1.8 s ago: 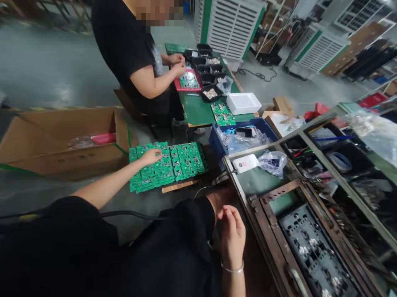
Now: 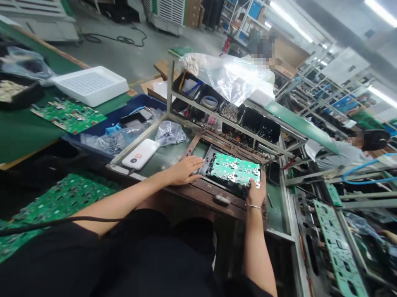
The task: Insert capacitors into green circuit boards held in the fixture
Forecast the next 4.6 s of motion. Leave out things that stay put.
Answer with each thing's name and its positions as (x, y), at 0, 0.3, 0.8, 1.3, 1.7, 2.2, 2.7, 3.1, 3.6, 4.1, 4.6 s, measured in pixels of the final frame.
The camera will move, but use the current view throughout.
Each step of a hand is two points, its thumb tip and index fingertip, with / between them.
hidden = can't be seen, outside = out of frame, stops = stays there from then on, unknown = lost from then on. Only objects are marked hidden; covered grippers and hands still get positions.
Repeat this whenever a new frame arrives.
green circuit board: (204, 174) (233, 169) (230, 170) (226, 169) (225, 168) (227, 170) (228, 168) (229, 169) stops
left hand: (201, 177)/(206, 166) (215, 179)/(216, 168) (217, 180)/(214, 169) (236, 186)/(235, 175) (237, 187)/(235, 175) (224, 181)/(223, 170) (216, 165)/(216, 159) (210, 161)/(207, 158) (210, 160)/(212, 162) (209, 161)/(216, 158) (221, 169)/(230, 168)

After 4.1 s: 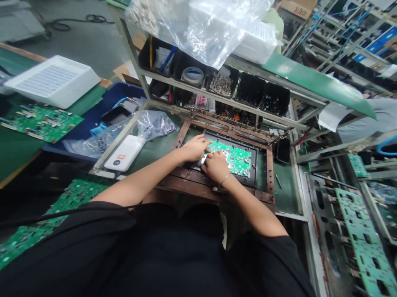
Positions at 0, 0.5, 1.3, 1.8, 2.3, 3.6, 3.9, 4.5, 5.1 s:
left hand: (202, 150)/(210, 144) (216, 157)/(228, 154) (228, 163)/(234, 160) (238, 168)/(248, 167) (237, 168)/(244, 168) (238, 168)/(245, 168) (238, 168)/(245, 168) (238, 168)/(244, 170) (231, 168)/(243, 164)
right hand: (201, 164)/(205, 164) (236, 162)/(234, 160) (230, 170)/(230, 171) (249, 180)/(251, 180) (244, 175)/(247, 177) (251, 164)/(250, 164) (252, 163)/(250, 164) (248, 149)/(249, 151) (268, 159)/(266, 163)

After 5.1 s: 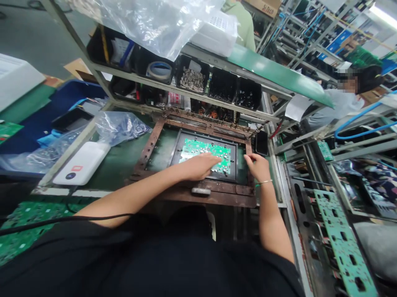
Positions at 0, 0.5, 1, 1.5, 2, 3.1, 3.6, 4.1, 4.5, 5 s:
thin metal pin tool: (260, 174) (259, 174) (216, 149) (192, 144) (193, 145) (191, 161) (209, 151) (219, 151) stops
left hand: (209, 168)/(221, 162) (108, 160)/(115, 157) (113, 168)/(117, 167) (113, 170)/(118, 169) (115, 170)/(118, 169) stops
right hand: (245, 155)/(245, 159) (261, 177)/(264, 178) (215, 152)/(215, 150) (190, 146)/(192, 148) (190, 147)/(192, 149) (188, 161)/(190, 163) (205, 152)/(206, 154) (216, 151)/(217, 153) stops

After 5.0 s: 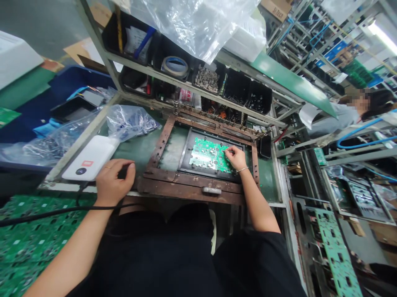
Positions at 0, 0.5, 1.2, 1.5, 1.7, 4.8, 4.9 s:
thin metal pin tool: (228, 152) (226, 165) (227, 164) (227, 164) (243, 159) hidden (264, 182)
handful of small capacitors: hidden hidden hidden hidden hidden (227, 128) (197, 159)
left hand: (132, 165)/(134, 164) (133, 165)/(136, 164) (134, 165)/(135, 165) (134, 165)/(135, 165) (134, 165)/(135, 165) (160, 154)/(176, 151) (176, 155)/(191, 154)
right hand: (225, 151)/(225, 153) (224, 167)/(223, 168) (225, 165)/(225, 167) (224, 164)/(224, 167) (244, 162)/(241, 160) (226, 131)/(224, 127) (203, 158)/(198, 154)

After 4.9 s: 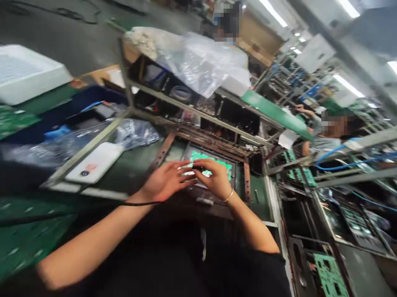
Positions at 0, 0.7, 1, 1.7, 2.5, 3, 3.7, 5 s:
handful of small capacitors: (192, 167) (171, 196) (118, 200) (111, 200) (157, 202) (151, 205) (150, 204) hidden
small black capacitor: hidden hidden hidden hidden (180, 180) (196, 154) (196, 151) (195, 149)
left hand: (174, 163)/(187, 163) (179, 185)/(181, 190) (129, 186)/(133, 187) (117, 186)/(128, 185) (166, 196)/(170, 192) (163, 190)/(165, 196) (161, 190)/(167, 194) unknown
right hand: (197, 167)/(194, 164) (180, 191)/(175, 186) (159, 178)/(157, 172) (130, 181)/(133, 181) (180, 181)/(179, 179) (196, 153)/(195, 152) (195, 153)/(194, 151) (168, 188)/(167, 187)

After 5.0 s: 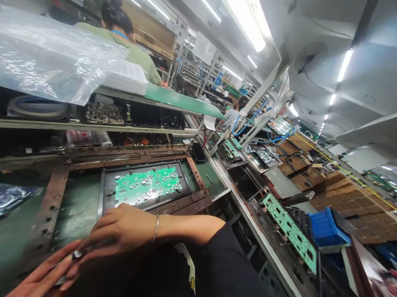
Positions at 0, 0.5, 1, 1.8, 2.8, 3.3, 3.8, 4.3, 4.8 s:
handful of small capacitors: hidden hidden outside outside outside outside (93, 278) (117, 260) (100, 263)
right hand: (87, 255)/(86, 254) (111, 261)/(109, 266) (104, 286)/(114, 269) (125, 197)/(124, 196) (122, 198)/(124, 196) (122, 195)/(128, 189) (88, 272)/(76, 261) (120, 260)/(119, 251) (158, 180)/(156, 180)

